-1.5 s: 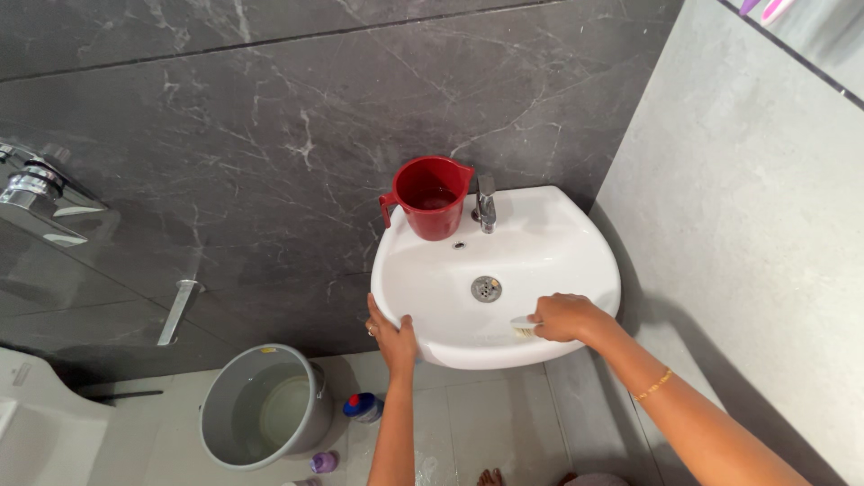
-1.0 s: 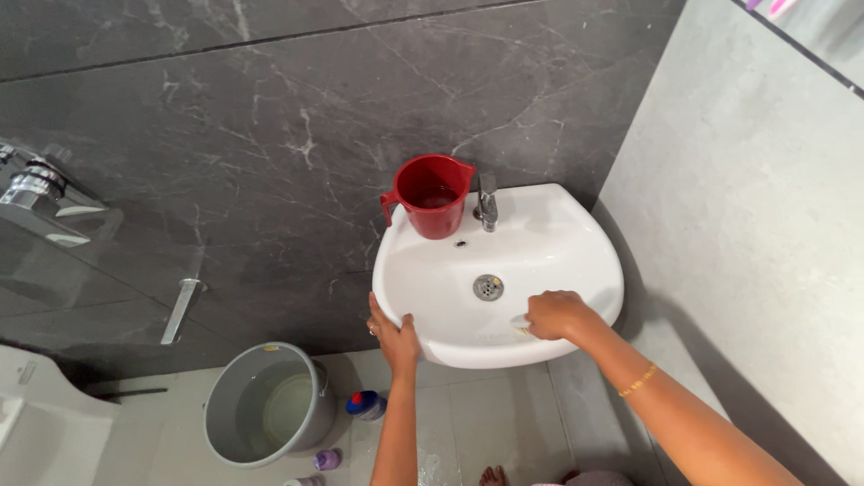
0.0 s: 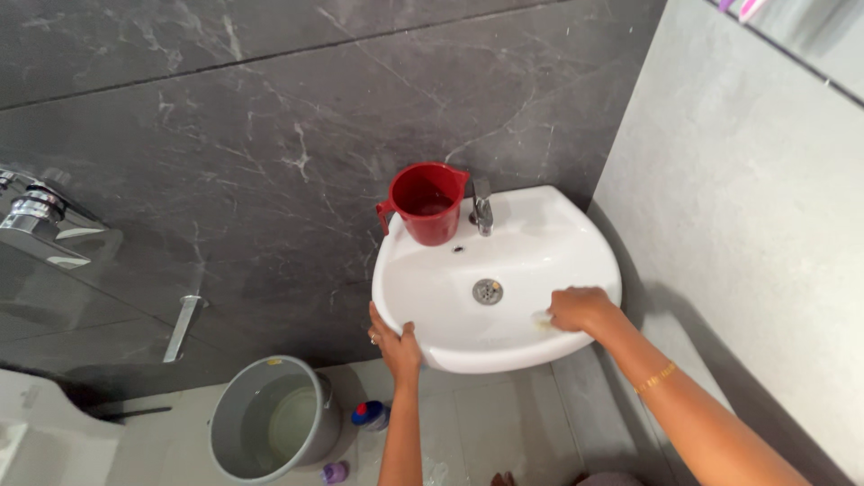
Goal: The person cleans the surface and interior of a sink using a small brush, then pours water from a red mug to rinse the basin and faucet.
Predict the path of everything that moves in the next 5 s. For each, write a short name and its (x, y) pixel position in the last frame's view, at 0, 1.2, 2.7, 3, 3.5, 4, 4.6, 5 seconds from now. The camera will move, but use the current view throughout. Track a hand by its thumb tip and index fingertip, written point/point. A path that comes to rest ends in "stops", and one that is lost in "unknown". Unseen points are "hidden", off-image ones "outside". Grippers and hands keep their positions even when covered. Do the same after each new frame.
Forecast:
small white scrub brush: (543, 319) (584, 269) (587, 271) (586, 270) (602, 242) (585, 279) (561, 273) (572, 271)
right hand: (555, 315)/(558, 310) (602, 275)/(594, 272) (578, 297)/(593, 311) (577, 297)/(592, 310) (609, 248)/(626, 254) (596, 277)/(613, 274) (573, 275)/(592, 276) (583, 269)/(603, 271)

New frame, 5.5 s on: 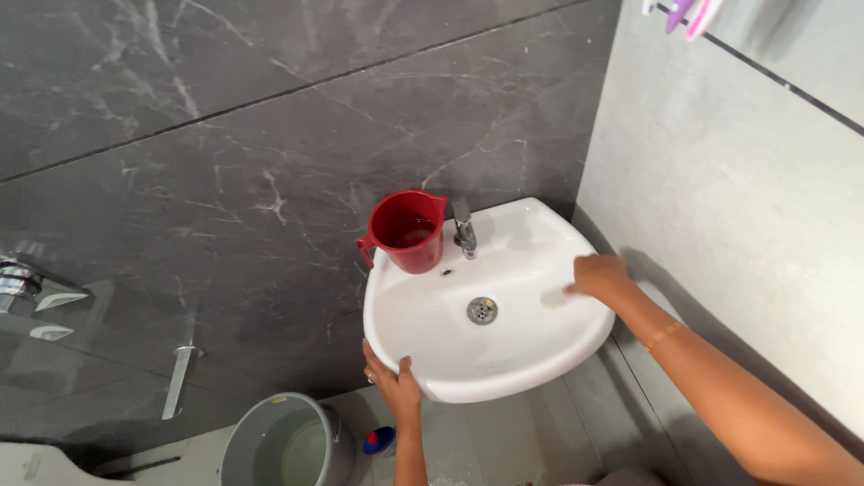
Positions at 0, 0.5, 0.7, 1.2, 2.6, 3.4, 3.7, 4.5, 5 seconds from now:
small white scrub brush: (558, 297) (558, 283) (577, 276) (569, 295) (555, 267) (409, 303) (442, 301) (583, 308) (575, 276)
right hand: (567, 293)/(588, 281) (565, 284)/(583, 276) (583, 276)/(598, 272) (578, 296)/(597, 292) (563, 267)/(580, 258) (418, 306)/(434, 298) (448, 304)/(465, 298) (595, 310)/(625, 312) (584, 278)/(611, 280)

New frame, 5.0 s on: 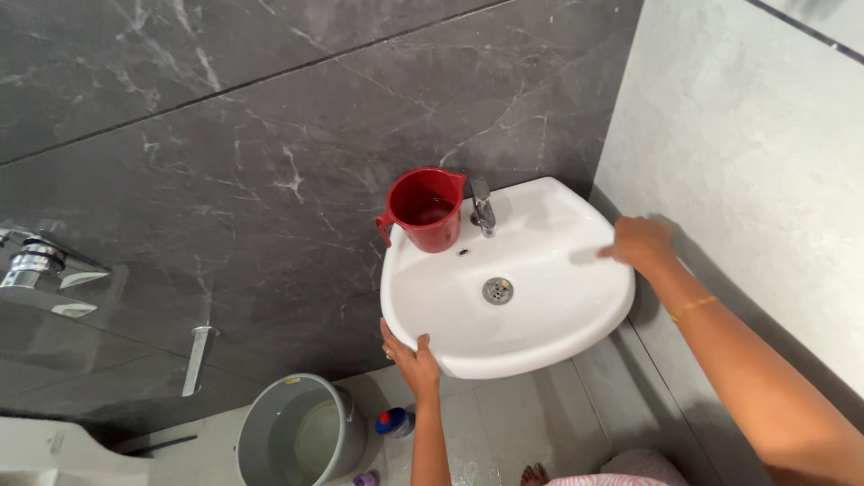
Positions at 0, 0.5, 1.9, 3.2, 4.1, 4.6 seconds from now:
small white scrub brush: (589, 255) (587, 250) (600, 287) (603, 266) (596, 294) (582, 288)
right hand: (598, 258)/(625, 259) (596, 253)/(622, 255) (614, 295)/(642, 305) (617, 274)/(610, 262) (620, 300)/(604, 294) (606, 294)/(593, 290)

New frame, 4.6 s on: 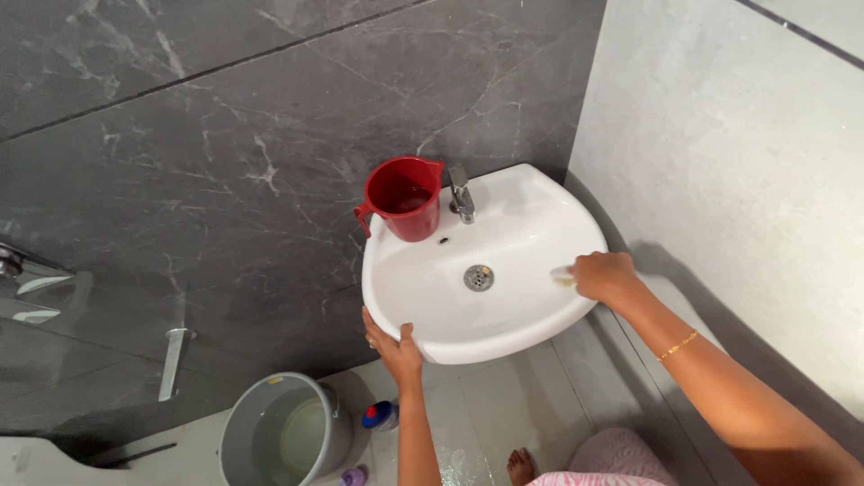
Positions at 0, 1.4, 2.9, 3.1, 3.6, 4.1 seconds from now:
small white scrub brush: (564, 275) (552, 290) (525, 311) (530, 306) (521, 314) (511, 322)
right hand: (587, 280)/(574, 276) (569, 291)/(569, 295) (539, 306)/(545, 304) (544, 308)/(545, 304) (537, 321)/(538, 322) (532, 318)/(535, 315)

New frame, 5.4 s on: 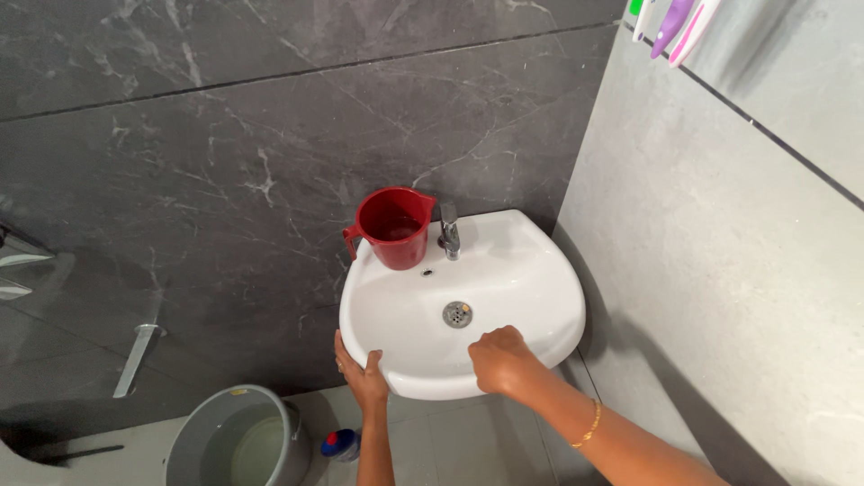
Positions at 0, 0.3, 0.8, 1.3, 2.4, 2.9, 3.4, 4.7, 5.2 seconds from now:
right hand: (496, 368)/(496, 370) (496, 362)/(494, 363) (491, 360)/(489, 361) (485, 362)/(482, 361) (470, 371)/(471, 370) (471, 366)/(470, 367) (448, 372)/(446, 372) (448, 347)/(447, 345) (461, 346)/(461, 347)

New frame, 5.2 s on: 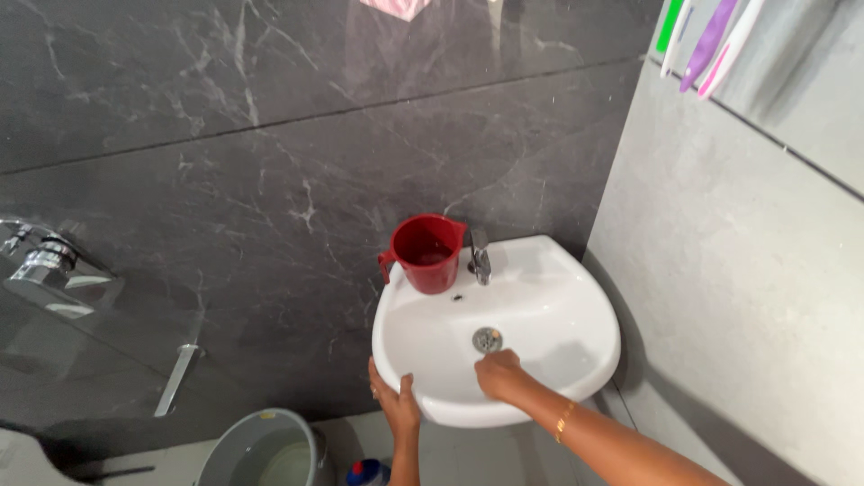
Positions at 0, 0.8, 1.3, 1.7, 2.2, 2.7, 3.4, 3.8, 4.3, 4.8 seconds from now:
small white scrub brush: hidden hidden (447, 361) (432, 359) (431, 353) (437, 342) (437, 351) (465, 331) (529, 315) (530, 290)
left hand: (407, 375)/(369, 359) (403, 380)/(364, 365) (403, 382)/(364, 365) (401, 383)/(363, 366) (399, 382)/(360, 365) (399, 384)/(361, 368) (402, 386)/(365, 368) (405, 384)/(367, 366) (402, 385)/(364, 368) (399, 362)/(360, 340)
right hand: (489, 380)/(489, 381) (462, 385)/(455, 378) (456, 371)/(460, 372) (439, 368)/(436, 361) (432, 373)/(433, 363) (440, 353)/(439, 341) (451, 360)/(439, 349) (479, 343)/(466, 328) (537, 321)/(526, 310) (531, 302)/(531, 285)

